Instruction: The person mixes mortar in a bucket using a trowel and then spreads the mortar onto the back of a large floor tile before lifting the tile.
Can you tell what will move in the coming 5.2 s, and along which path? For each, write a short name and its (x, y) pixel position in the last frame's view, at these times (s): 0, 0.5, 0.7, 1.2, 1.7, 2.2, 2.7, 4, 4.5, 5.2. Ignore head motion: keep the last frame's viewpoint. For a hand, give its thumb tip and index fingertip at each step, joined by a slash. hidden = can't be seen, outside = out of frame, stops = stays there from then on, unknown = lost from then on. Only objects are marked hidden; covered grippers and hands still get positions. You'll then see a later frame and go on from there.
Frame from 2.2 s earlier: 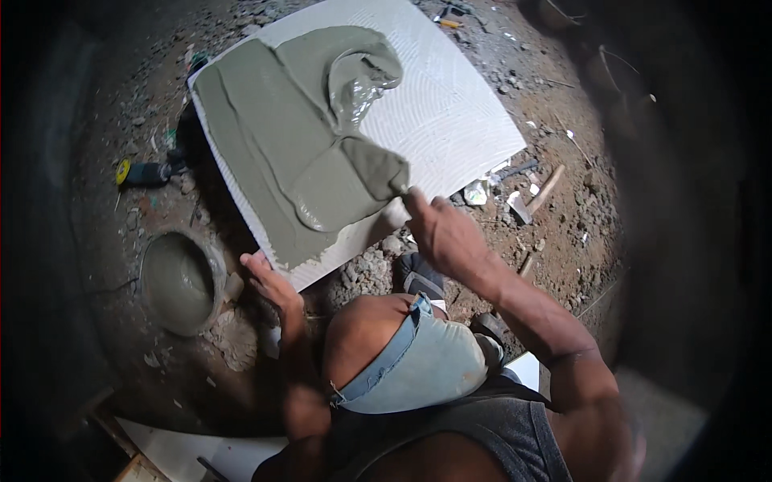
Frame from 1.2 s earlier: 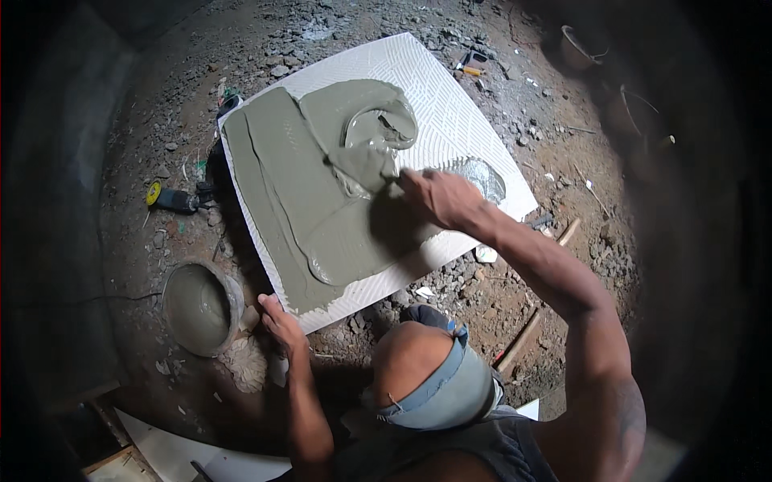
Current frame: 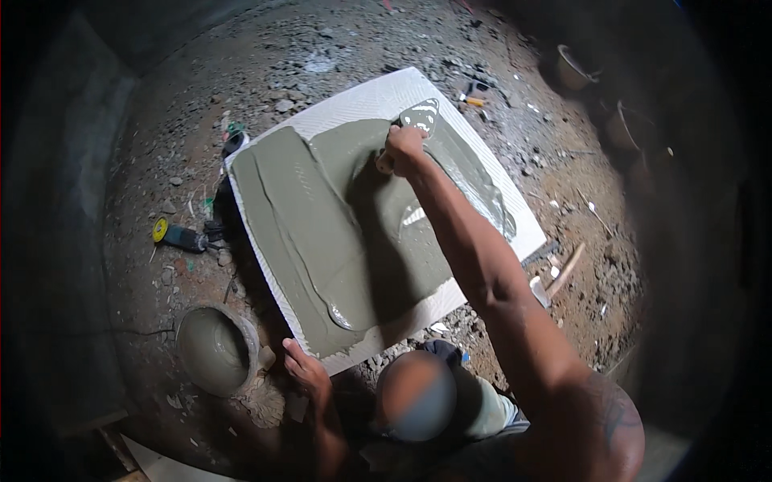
pointed mortar trowel: (417, 122) (325, 130) (279, 195) (373, 131) (434, 82) (398, 150) (463, 104) (532, 156) (471, 188) (477, 229)
left hand: (290, 339)/(292, 339) (304, 331)/(302, 333) (295, 336)/(299, 339) (306, 340)/(295, 336) (294, 342)/(298, 344) (288, 339)/(294, 341) (290, 337)/(297, 339) (284, 333)/(293, 335) (284, 329)/(290, 331) (276, 332)/(286, 334)
right hand: (392, 171)/(395, 141) (344, 162)/(350, 155) (311, 207)/(315, 206) (406, 124)/(410, 118) (451, 82)/(457, 87) (439, 150)/(440, 144) (482, 113)/(486, 116) (557, 175)/(548, 180) (501, 211)/(507, 205) (515, 249)/(517, 239)

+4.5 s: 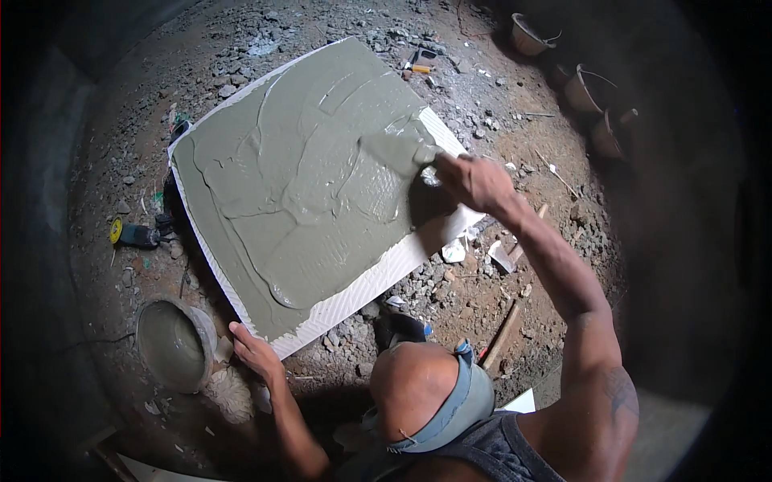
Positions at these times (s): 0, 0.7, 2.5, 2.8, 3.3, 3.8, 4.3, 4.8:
pointed mortar trowel: (404, 152) (414, 193) (460, 264) (503, 184) (432, 127) (415, 301) (421, 114) (364, 329)
right hand: (439, 172)/(445, 166) (457, 210)/(460, 200) (492, 293)/(491, 280) (524, 209)/(527, 215) (466, 139)/(470, 143) (466, 315)/(464, 299) (455, 123)/(454, 122) (431, 325)/(416, 307)

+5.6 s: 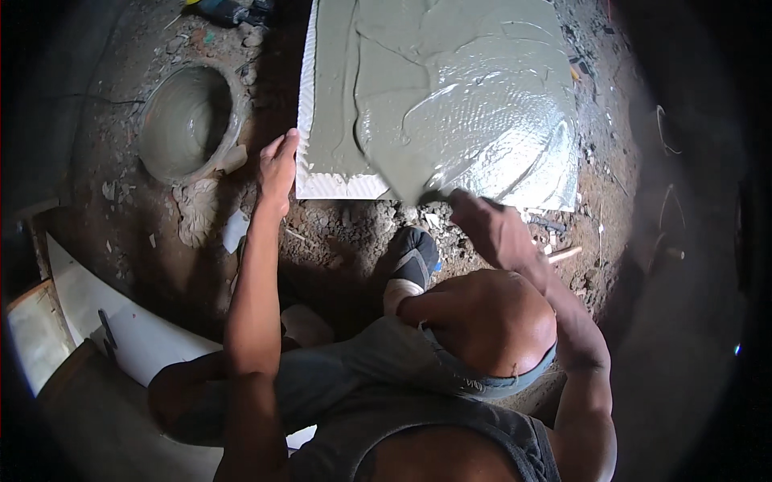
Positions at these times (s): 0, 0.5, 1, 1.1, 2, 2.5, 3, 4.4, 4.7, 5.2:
pointed mortar trowel: (410, 176) (467, 72) (339, 227) (353, 241) (368, 123) (391, 20) (351, 183) (371, 36) outside outside
left hand: (290, 126)/(292, 130) (272, 125)/(295, 146) (247, 123)/(298, 144) (255, 121)/(304, 142) (258, 132)/(309, 141) (246, 134)/(310, 138) (233, 142)/(302, 131) (293, 123)/(306, 115) (299, 125)/(308, 115) (293, 130)/(302, 121)
right hand: (463, 212)/(453, 188) (490, 112)/(487, 109) (431, 220)/(424, 209) (442, 231)/(434, 222) (447, 119)/(438, 96) (440, 43)/(434, 42) (443, 173)/(431, 151) (438, 30)/(425, 18) outside (461, 0)/outside

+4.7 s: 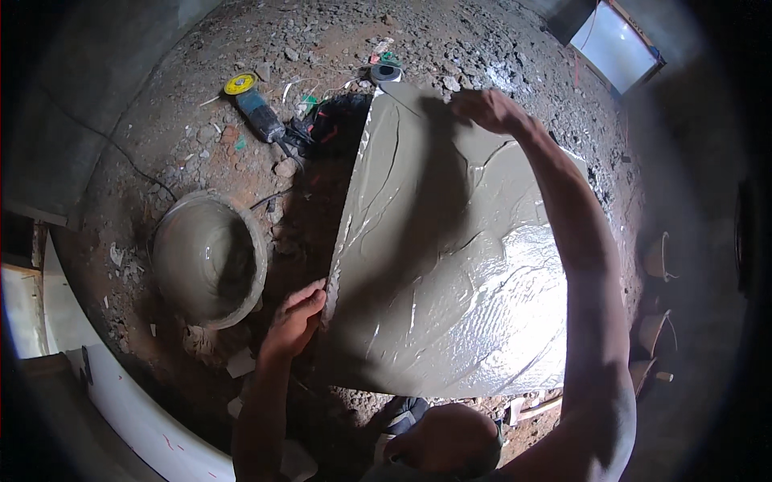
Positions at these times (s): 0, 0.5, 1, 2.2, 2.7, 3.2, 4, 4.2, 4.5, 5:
pointed mortar trowel: (419, 101) (448, 164) (505, 105) (567, 170) (505, 131) (569, 154) (516, 125) (567, 151) (602, 166) (586, 229)
left hand: (325, 291)/(335, 278) (319, 294)/(328, 282) (316, 291)/(325, 278) (305, 287)/(317, 274) (304, 287)/(316, 274) (314, 288)/(326, 276) (320, 287)/(330, 272) (312, 285)/(324, 271) (306, 286)/(319, 271) (297, 280)/(304, 265)
right hand: (462, 107)/(460, 103) (509, 178)/(504, 165) (522, 124)/(518, 127) (588, 192)/(584, 190) (533, 139)/(538, 155) (595, 175)/(590, 181) (534, 132)/(540, 151) (578, 161)/(579, 176) (607, 177)/(603, 198) (594, 248)/(588, 258)

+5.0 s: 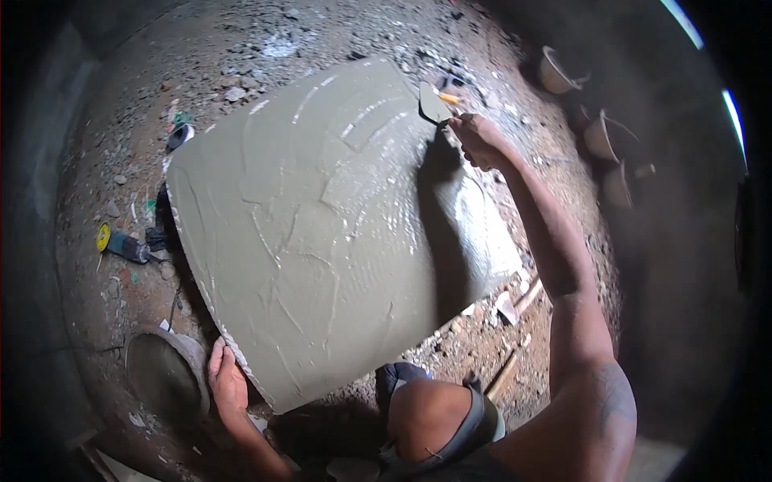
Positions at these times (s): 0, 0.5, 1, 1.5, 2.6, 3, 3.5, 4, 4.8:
pointed mortar trowel: (432, 108) (524, 220) (500, 292) (525, 278) (377, 331) (334, 369) (343, 415) (251, 392) (143, 368)
left hand: (225, 346)/(226, 329) (219, 335)/(216, 320) (214, 330)/(219, 320) (219, 326)/(225, 317) (227, 323)/(237, 318) (229, 321)/(239, 321) (230, 325)/(240, 327) (259, 376)/(254, 357) (147, 380)/(151, 363)
right hand: (454, 117)/(457, 131) (537, 246)/(536, 249) (510, 332)/(512, 319) (501, 321)/(518, 308) (402, 369)/(403, 352) (387, 392)/(373, 376) (395, 394)/(383, 385) (340, 404)/(300, 380) (186, 384)/(155, 367)

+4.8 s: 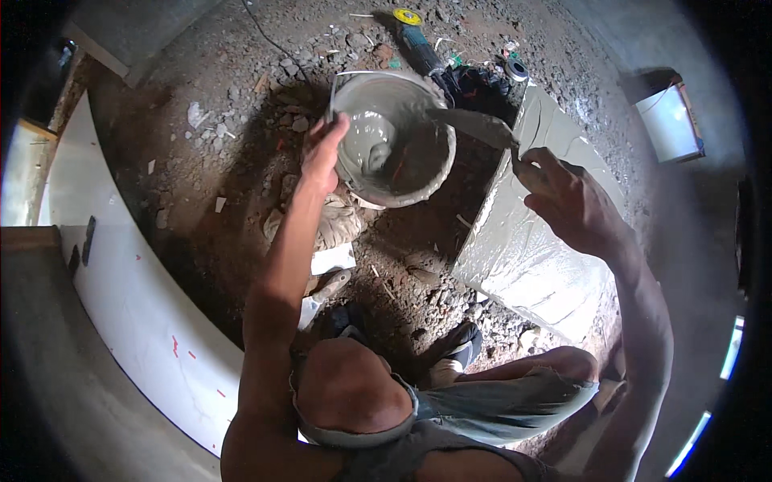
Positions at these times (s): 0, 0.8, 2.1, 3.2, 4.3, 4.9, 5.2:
pointed mortar trowel: (482, 130) (386, 182) (602, 230) (478, 177) (406, 19) (521, 46) (654, 91)
mortar-coated bucket with wire handle: (391, 137) (390, 115) (340, 148) (414, 111) (419, 67) (562, 45) (679, 130)
left hand: (342, 113)/(347, 111) (376, 60)/(374, 29) (251, 152)/(251, 134) (350, 128)/(350, 129) (316, 45)/(336, 35) outside (657, 91)/(652, 46)
right hand: (532, 195)/(530, 160) (429, 221)/(411, 200) (589, 283)/(604, 262) (556, 256)/(537, 237) (465, 111)/(464, 72) (534, 143)/(550, 90) (648, 147)/(652, 130)

